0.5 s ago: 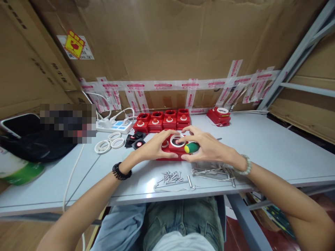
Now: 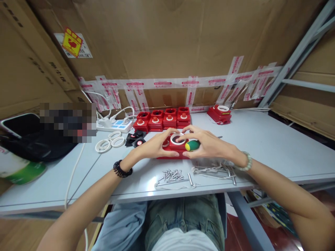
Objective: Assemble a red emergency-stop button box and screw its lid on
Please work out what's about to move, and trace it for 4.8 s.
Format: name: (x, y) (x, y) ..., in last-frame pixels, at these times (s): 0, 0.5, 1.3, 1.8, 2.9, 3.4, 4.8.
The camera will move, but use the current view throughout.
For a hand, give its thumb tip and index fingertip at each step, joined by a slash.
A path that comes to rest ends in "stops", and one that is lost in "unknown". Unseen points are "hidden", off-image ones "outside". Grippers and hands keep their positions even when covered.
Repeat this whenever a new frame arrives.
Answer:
green and yellow screwdriver: (195, 144) (195, 144) (195, 148) (196, 145) (225, 116) (194, 143) (209, 126)
left hand: (179, 155)/(181, 135) (179, 157)/(178, 138) (179, 158)/(177, 141) stops
right hand: (185, 155)/(177, 141) (185, 153)/(177, 143) (186, 155)/(176, 148) (186, 154)/(177, 137) (212, 104)/(214, 115) (186, 135)/(191, 140) (208, 112)/(209, 120)

